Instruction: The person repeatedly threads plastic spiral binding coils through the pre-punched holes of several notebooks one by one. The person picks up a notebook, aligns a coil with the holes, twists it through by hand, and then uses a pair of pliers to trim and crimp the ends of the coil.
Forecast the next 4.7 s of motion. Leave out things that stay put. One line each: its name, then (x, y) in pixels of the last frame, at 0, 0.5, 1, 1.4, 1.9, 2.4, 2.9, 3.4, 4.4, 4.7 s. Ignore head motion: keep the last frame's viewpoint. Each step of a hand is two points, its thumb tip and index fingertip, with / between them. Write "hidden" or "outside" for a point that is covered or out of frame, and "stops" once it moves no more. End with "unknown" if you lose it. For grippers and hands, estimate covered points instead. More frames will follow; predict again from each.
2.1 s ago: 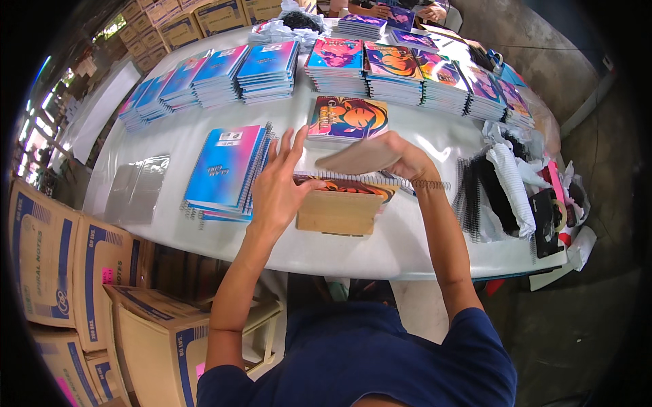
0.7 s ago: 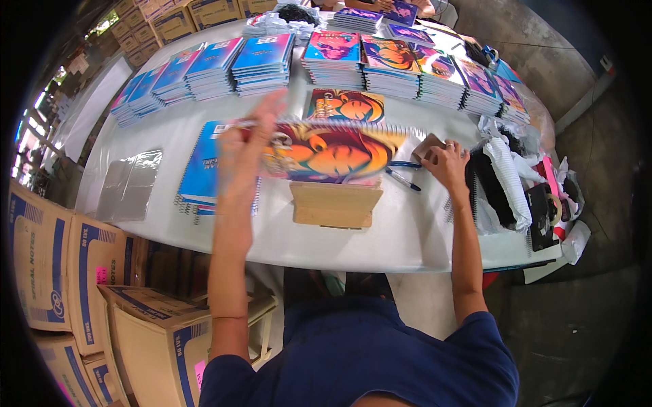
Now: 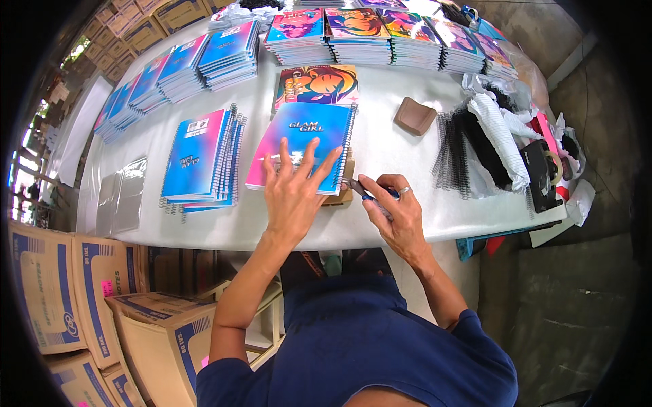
Glam Girl notebook: (304, 146) (300, 147) (191, 137) (193, 156) stops
Glam Girl notebook: (317, 85) (317, 85) (317, 85) (319, 86) (310, 99) (309, 157) (307, 158) (283, 161) (306, 156) (296, 155)
brown rubbing pad: (415, 116) (415, 116) (415, 116) (415, 116) (415, 116) (415, 116) (415, 116) (415, 116) (405, 108) (397, 125)
blue-handled pliers: (367, 191) (356, 206) (361, 136) (372, 145) stops
black spiral coil: (347, 148) (344, 149) (211, 127) (220, 150) stops
black spiral coil: hidden hidden hidden hidden hidden hidden (442, 143) (393, 138) (393, 153) (388, 146)
left hand: (328, 186)/(340, 148) (313, 178)/(338, 151) (194, 165)/(193, 133) (217, 179)/(209, 149) (272, 101)/(264, 82) (274, 172)/(259, 140) (241, 169)/(219, 141) (363, 152)/(360, 108) (385, 168)/(389, 125) (370, 158)/(355, 97)
right hand: (366, 201)/(364, 176) (363, 193)/(359, 216) (368, 131)/(369, 120) (350, 92)/(368, 93) (367, 106)/(382, 108) (368, 180)/(355, 164) (441, 116)/(448, 115) (392, 142)/(386, 132) (406, 127)/(403, 104) (417, 122)/(389, 121)

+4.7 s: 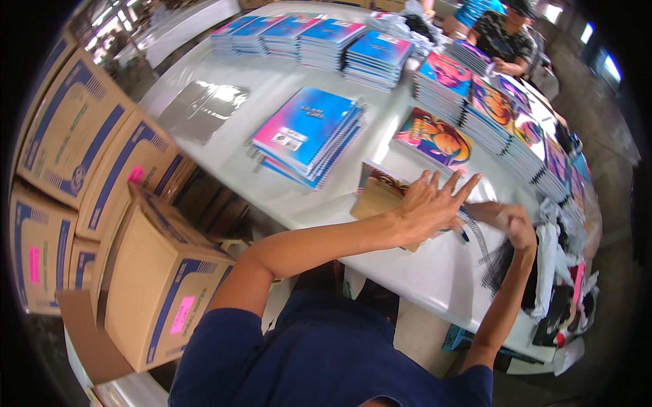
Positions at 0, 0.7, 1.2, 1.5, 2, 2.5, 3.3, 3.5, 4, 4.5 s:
Glam Girl notebook: (392, 184) (394, 180) (427, 204) (425, 204) (413, 196) (410, 192) (412, 193) (412, 190) (412, 187) (389, 169)
brown rubbing pad: (487, 214) (486, 207) (479, 196) (450, 193) (429, 182) (424, 169) (402, 162) (426, 163) (469, 207) (489, 209)
blue-handled pliers: (464, 219) (464, 219) (464, 219) (464, 219) (464, 219) (464, 219) (464, 219) (464, 219) (456, 212) (450, 207)
black spiral coil: (473, 226) (466, 226) (466, 211) (461, 213) (449, 203) (442, 195) (422, 184) (417, 181) (405, 174) (417, 193)
left hand: (451, 226)/(474, 173) (446, 219)/(461, 160) (429, 207)/(445, 147) (422, 205)/(440, 144) (402, 194)/(420, 136) (388, 180)/(369, 116) (377, 169)/(357, 114) (379, 169)/(365, 120) (392, 159)/(404, 155) (410, 212)/(420, 181)
right hand: (504, 222)/(481, 205) (505, 208)/(473, 192) (505, 198)/(472, 181) (463, 198)/(442, 186) (432, 192)/(423, 175) (438, 170)/(423, 169) (413, 162)/(403, 163) (436, 164)/(428, 164) (463, 207)/(467, 196) (452, 220)/(454, 200)

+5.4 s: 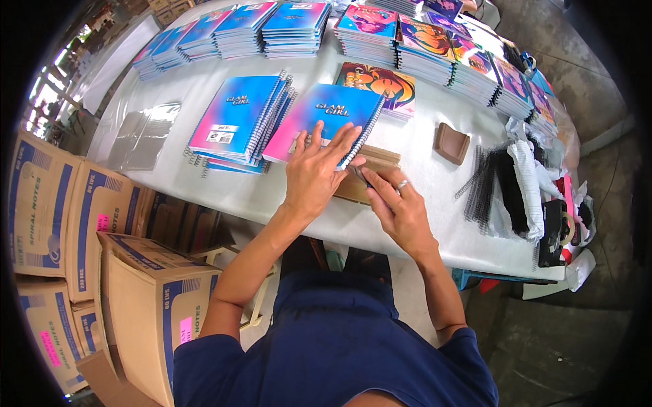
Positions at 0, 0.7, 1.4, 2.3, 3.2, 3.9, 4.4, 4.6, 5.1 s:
Glam Girl notebook: (326, 124) (248, 63) (242, 107) (233, 109) stops
Glam Girl notebook: (379, 86) (379, 86) (365, 88) (393, 100) (382, 145) (375, 153) (330, 146) stops
blue-handled pliers: (364, 178) (401, 169) (426, 164) stops
black spiral coil: (364, 133) (240, 41) (210, 108) stops
black spiral coil: hidden hidden hidden hidden (486, 184) (485, 178) (441, 154) (441, 155) (431, 159)
left hand: (352, 164)/(359, 128) (199, 82)/(208, 47) (223, 107)/(221, 94) (329, 85)/(328, 73) (316, 152)/(313, 124) (312, 150)/(303, 124) (414, 164)/(421, 128) stops
right hand: (366, 197)/(365, 175) (389, 119)/(400, 99) (352, 72)/(350, 64) (431, 119)/(443, 111) (496, 154)/(503, 156) (508, 150)/(508, 148) (435, 165)/(433, 149) (432, 161)/(434, 146) (429, 165)/(432, 154)

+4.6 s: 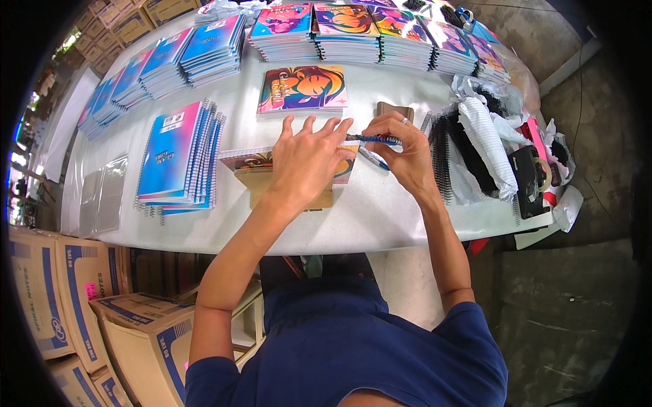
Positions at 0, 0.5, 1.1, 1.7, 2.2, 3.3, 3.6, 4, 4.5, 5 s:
Glam Girl notebook: (268, 161) (265, 161) (267, 163) (266, 165) (258, 164) (307, 162) (302, 159) (298, 155) (277, 156) (297, 160)
brown rubbing pad: (394, 113) (394, 113) (394, 113) (381, 110) (355, 135) (316, 140) (302, 129) (290, 121) (299, 177) (293, 129)
black spiral coil: (377, 139) (366, 147) (359, 152) (390, 162) (388, 161) (352, 151) (343, 146) (334, 139) (283, 141) (317, 147)
left hand: (351, 156)/(351, 118) (348, 155)/(349, 119) (348, 161)/(355, 123) (350, 172)/(353, 112) (346, 165)/(332, 94) (301, 163)/(285, 98) (286, 165)/(272, 101) (271, 156)/(214, 111) (268, 153)/(226, 119) (265, 156)/(216, 125)
right hand: (370, 149)/(367, 133) (366, 154)/(366, 142) (367, 159)/(366, 149) (385, 114)/(380, 108) (376, 133)/(355, 131) (325, 135)/(324, 133) (326, 111)/(315, 125) (317, 106)/(309, 123) (326, 211)/(293, 166) (313, 115)/(309, 128)

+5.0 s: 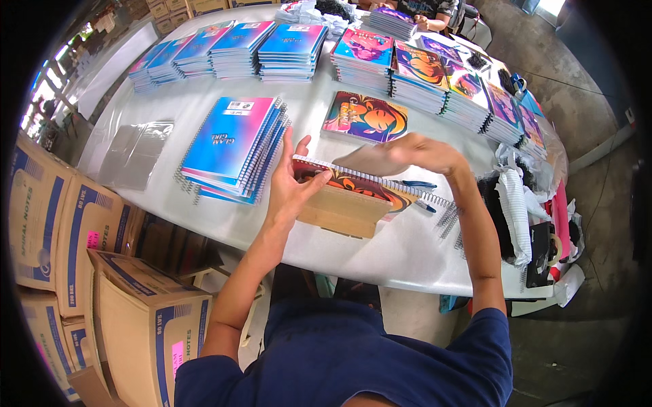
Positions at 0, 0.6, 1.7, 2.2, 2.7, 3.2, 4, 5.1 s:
Glam Girl notebook: (354, 186) (356, 184) (353, 162) (330, 161) (310, 135) (227, 136) stops
Glam Girl notebook: (366, 117) (366, 117) (366, 117) (366, 117) (366, 117) (366, 117) (388, 168) (359, 189)
brown rubbing pad: (371, 161) (361, 153) (445, 158) stops
blue-handled pliers: (418, 194) (418, 194) (406, 187) (376, 227) (398, 177) (411, 197) stops
black spiral coil: (382, 182) (371, 177) (356, 157) (372, 172) (314, 110) (260, 140) stops
left hand: (330, 174)/(288, 129) (313, 172)/(285, 134) (328, 174)/(328, 128) (355, 209)/(368, 174) (279, 144)/(299, 102) (251, 186)/(254, 147) (328, 146)/(336, 133) (310, 177)/(278, 130)
right hand: (391, 154)/(375, 161) (374, 157)/(364, 164) (404, 198)/(408, 178) (371, 236)/(376, 212) (402, 185)/(396, 182) (392, 129)/(408, 129) (412, 197)/(427, 178) (468, 171)/(463, 173)

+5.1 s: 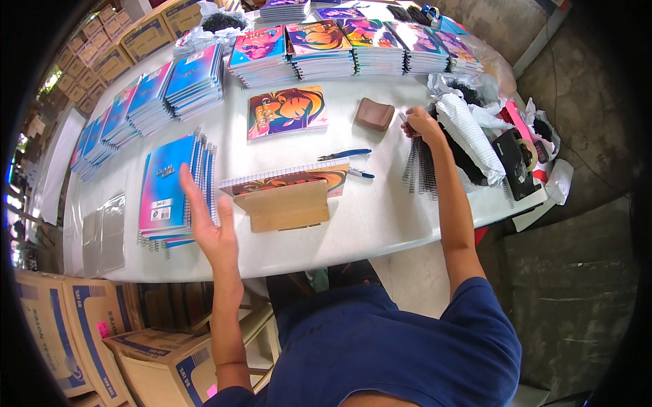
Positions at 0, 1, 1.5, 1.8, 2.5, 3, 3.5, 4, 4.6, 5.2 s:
Glam Girl notebook: (285, 182) (266, 185) (275, 186) (278, 183) (258, 189) (295, 181) (302, 175) (299, 176) (288, 176) (291, 172)
brown rubbing pad: (374, 115) (374, 115) (374, 115) (375, 113) (351, 144) (340, 141) (344, 129) (324, 135) (285, 150) (259, 157)
black spiral coil: (414, 142) (368, 154) (362, 174) (374, 174) (383, 171) (364, 163) (342, 156) (339, 157) (316, 157) (292, 160)
left hand: (234, 192)/(192, 164) (339, 164)/(337, 136) (354, 184)/(354, 146) (357, 192)/(359, 146) (335, 178)/(314, 117) (318, 181)/(295, 119) (307, 175)/(277, 118) (296, 174)/(266, 117) (274, 178)/(227, 127) (248, 175)/(206, 150)
right hand: (407, 116)/(404, 119) (357, 163)/(353, 153) (364, 175)/(364, 177) (367, 126)/(370, 110) (373, 136)/(348, 152) (347, 144)/(329, 155) (352, 115)/(320, 138) (325, 122)/(302, 140) (295, 142)/(282, 149) (274, 134)/(270, 149)

